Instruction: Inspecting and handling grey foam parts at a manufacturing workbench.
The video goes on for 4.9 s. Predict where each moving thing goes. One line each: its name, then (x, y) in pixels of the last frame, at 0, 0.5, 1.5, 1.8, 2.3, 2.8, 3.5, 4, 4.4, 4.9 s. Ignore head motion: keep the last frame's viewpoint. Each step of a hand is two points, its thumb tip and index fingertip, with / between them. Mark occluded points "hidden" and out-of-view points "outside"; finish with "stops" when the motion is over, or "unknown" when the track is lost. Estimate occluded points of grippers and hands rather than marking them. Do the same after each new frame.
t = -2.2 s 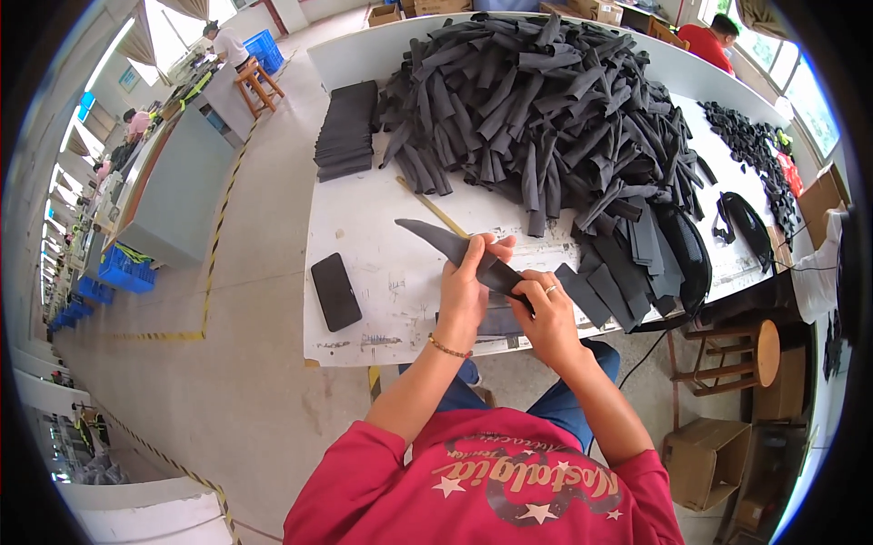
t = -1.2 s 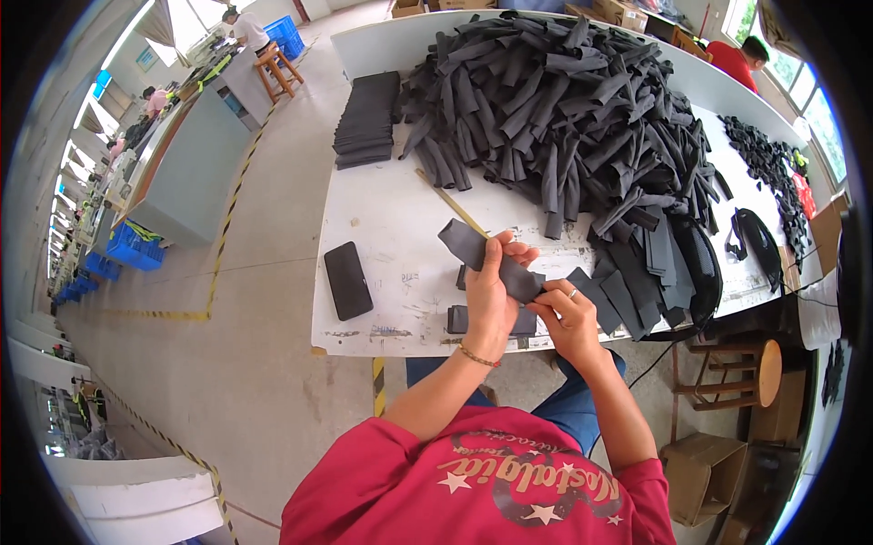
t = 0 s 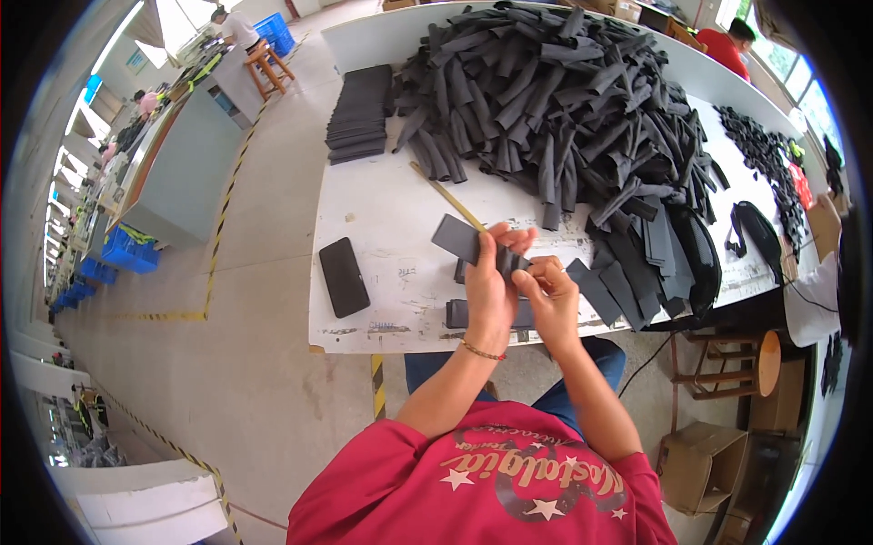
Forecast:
grey fabric sleeve: (477, 248) (490, 262) (504, 311) stops
grey fabric sleeve: (430, 155) (430, 155) (430, 155) (437, 151) (432, 180) (450, 210) (477, 227) (479, 227) (484, 231) (455, 225)
flat dark foam strip: (595, 292) (595, 292) (595, 292) (584, 274) (576, 275) (575, 269) (563, 266) (562, 270) (543, 259) (524, 274)
left hand: (480, 234)/(503, 228) (453, 235)/(468, 229) (415, 180)/(418, 188) (444, 158)/(432, 165) (425, 181)/(429, 184) (450, 207)/(452, 206) (479, 215)/(488, 220) (483, 214)/(489, 219) (488, 218)/(495, 222) (507, 225)/(518, 217)
right hand: (517, 277)/(525, 278) (529, 280)/(538, 276) (578, 308)/(588, 294) (585, 319)/(589, 306) (573, 309)/(576, 287) (576, 250)/(583, 247) (531, 288)/(542, 256) (536, 287)/(542, 259) (547, 272)/(544, 255) (513, 281)/(528, 247)

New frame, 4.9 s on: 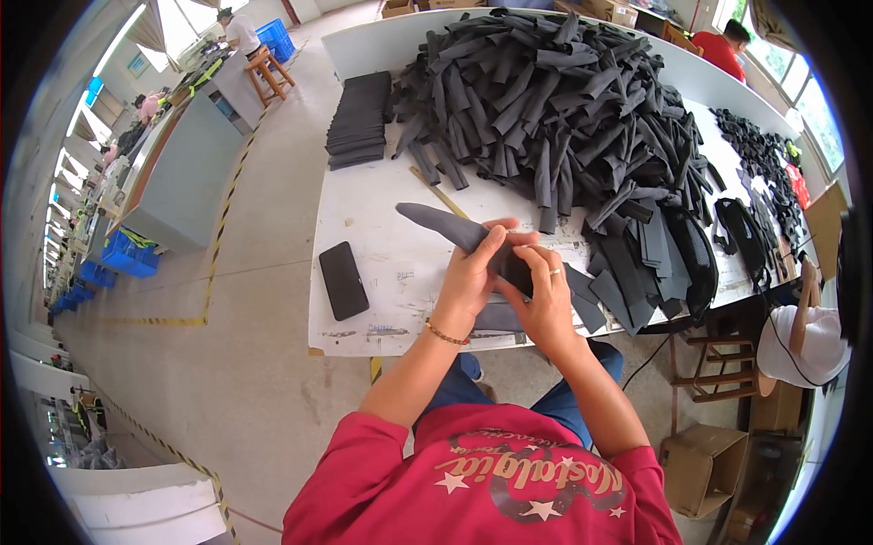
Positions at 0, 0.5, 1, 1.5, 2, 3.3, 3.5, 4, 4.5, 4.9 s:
grey fabric sleeve: (450, 228) (461, 242) (475, 251) (471, 257) (471, 254) (486, 306) (485, 315) (504, 307) stops
grey fabric sleeve: (450, 165) (450, 165) (450, 165) (450, 165) (450, 165) (450, 165) (450, 165) (450, 165) (459, 168) (458, 184)
flat dark foam strip: (581, 285) (581, 285) (581, 285) (581, 285) (581, 285) (581, 285) (581, 285) (572, 248) (570, 248) (573, 209)
left hand: (501, 229)/(513, 221) (496, 238)/(517, 235) (484, 232)/(504, 227) (484, 242)/(505, 235) (461, 234)/(486, 224) (454, 274)/(459, 269) (456, 295)/(449, 285) (431, 171)/(434, 176) (451, 168)/(447, 179) (458, 187)/(457, 189)
right hand: (508, 283)/(522, 249) (525, 302)/(532, 283) (531, 293)/(538, 289) (526, 292)/(531, 287) (534, 280)/(541, 277) (530, 300)/(532, 302) (521, 308)/(526, 312) (562, 296)/(575, 266) (566, 296)/(567, 293) (557, 263)/(567, 257)

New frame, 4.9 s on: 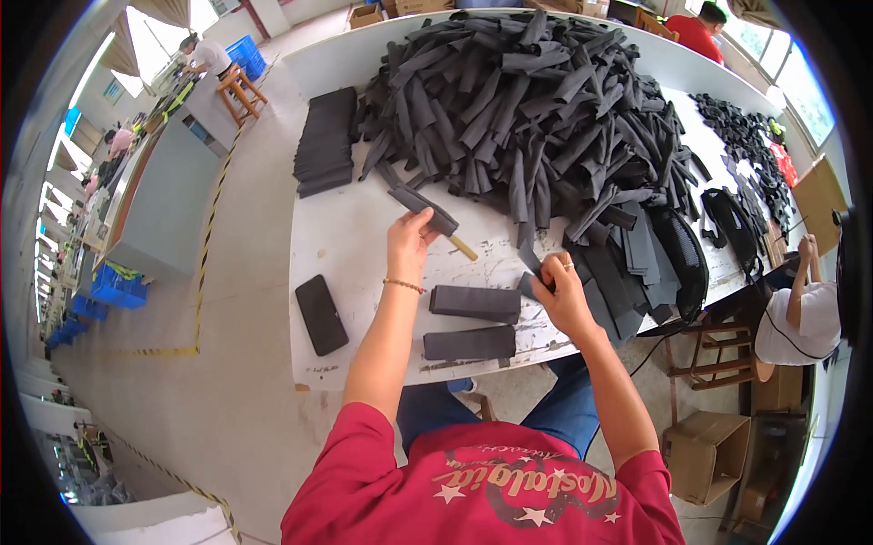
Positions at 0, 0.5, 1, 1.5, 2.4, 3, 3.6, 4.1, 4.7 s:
grey fabric sleeve: (424, 210) (436, 275) (455, 287) (426, 288) (444, 301) (437, 304) (436, 301) (447, 326) (456, 310)
flat dark foam strip: (536, 266) (495, 320) (512, 310) (491, 326) hidden hidden hidden hidden hidden
left hand: (428, 207)/(427, 209) (444, 251)/(450, 251) (465, 263)/(474, 260) (477, 272)/(491, 269) (462, 264)/(480, 253) (463, 273)/(482, 262) (440, 261)/(460, 246) (414, 279)/(421, 276) (413, 282)/(419, 280)
right hand: (536, 282)/(546, 275) (501, 326)/(500, 296) (518, 308)/(517, 286) (501, 330)/(508, 311) (509, 322)/(514, 317) (506, 319)/(509, 316) (493, 301)/(506, 304) (503, 311)/(510, 309) (502, 317)/(507, 314)

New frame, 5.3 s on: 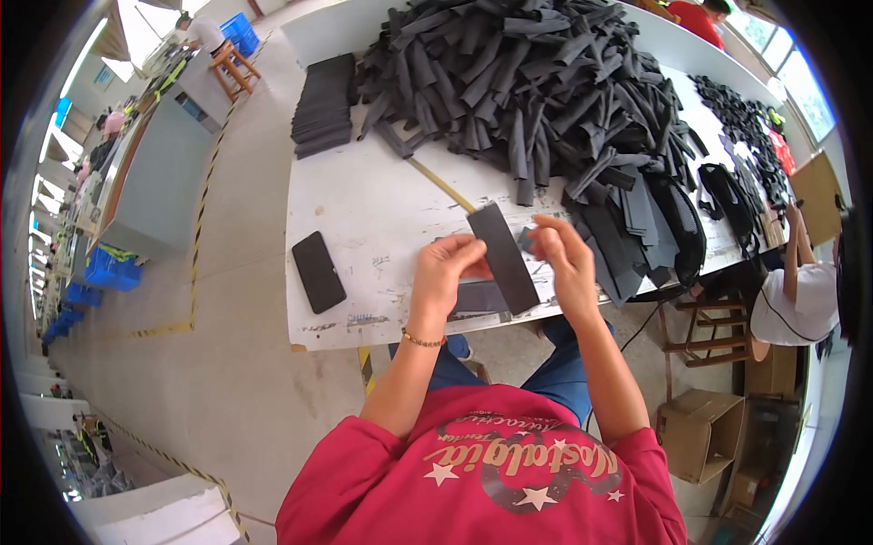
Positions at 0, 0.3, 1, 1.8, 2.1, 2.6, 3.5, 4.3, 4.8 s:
grey fabric sleeve: (503, 258) (509, 281) (508, 290) (512, 279) (515, 279) (518, 277) (503, 287) (469, 297) (473, 296)
left hand: (481, 242)/(486, 243) (494, 251)/(490, 249) (491, 267)/(491, 276) (500, 281)/(497, 290) (500, 270)/(506, 284) (499, 257)/(512, 270) (477, 283)/(484, 292) (458, 313)/(449, 281) (417, 242)/(406, 231)
right hand: (544, 232)/(535, 222) (521, 251)/(517, 252) (524, 258)/(518, 261) (533, 249)/(525, 254) (537, 248)/(526, 251) (543, 254)/(537, 263) (545, 254)/(542, 262) (509, 284)/(516, 285) (557, 267)/(560, 267)

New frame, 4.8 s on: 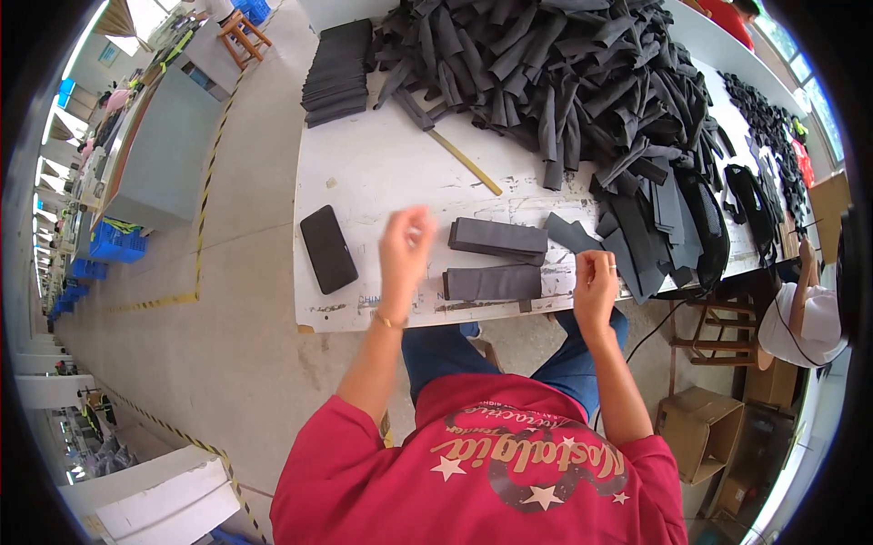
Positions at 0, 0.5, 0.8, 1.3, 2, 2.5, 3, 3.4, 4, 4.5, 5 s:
grey fabric sleeve: (413, 110) (429, 117) (401, 121) (358, 189) (486, 284) (522, 378) (503, 325) (482, 262) (472, 241) (484, 243) (491, 252)
flat dark foam strip: (576, 237) (576, 237) (576, 237) (576, 237) (576, 237) (576, 237) (578, 240) (562, 229) (580, 234) (539, 275) (546, 272)
wooden stick: (462, 159) (470, 159) (431, 149) (403, 224) stops
left hand: (436, 223)/(424, 210) (429, 116)/(421, 125) (398, 126)/(400, 127) (375, 195)/(368, 196) (474, 267)/(478, 238) (501, 343)/(531, 330) (492, 317)/(499, 288) (474, 253)/(475, 239) (465, 230)/(471, 228) (478, 230)/(487, 226) (496, 240)/(495, 232)
right hand: (581, 259)/(584, 260) (496, 190)/(510, 187) (456, 190)/(458, 184) (429, 225)/(440, 220) (520, 301)/(515, 300) (572, 315)/(568, 323) (588, 267)/(599, 252) (569, 251)/(571, 239) (579, 249)/(596, 243) (548, 298)/(551, 266) (552, 290)/(548, 265)

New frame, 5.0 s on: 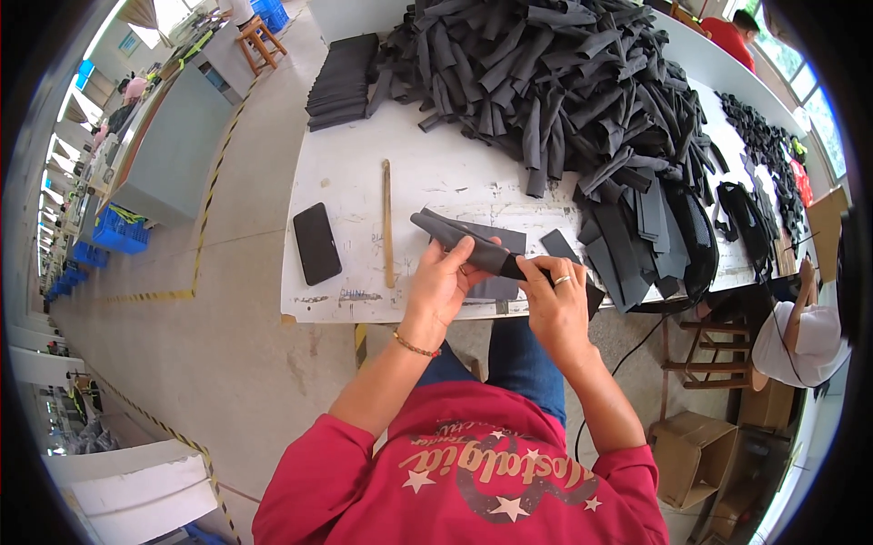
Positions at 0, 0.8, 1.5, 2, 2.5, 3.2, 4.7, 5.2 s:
grey fabric sleeve: (461, 241) (429, 244) (444, 248) (450, 253) (461, 254) (463, 249) (461, 277) (484, 274)
flat dark foam strip: (521, 270) (495, 282) (510, 277) (509, 290) hidden hidden hidden hidden
left hand: (471, 236)/(472, 230) (467, 241)/(490, 245) (443, 224)/(462, 216) (437, 209)/(449, 215) (455, 229)/(473, 223) (458, 228)/(475, 222) (420, 242)/(439, 237) (470, 154)/(471, 153)
right hand: (526, 287)/(521, 260) (501, 304)/(510, 287) (515, 296)/(519, 288) (518, 309)/(524, 304) (513, 301)/(520, 296) (511, 291)/(517, 287) (493, 297)/(499, 290) (559, 270)/(576, 256)

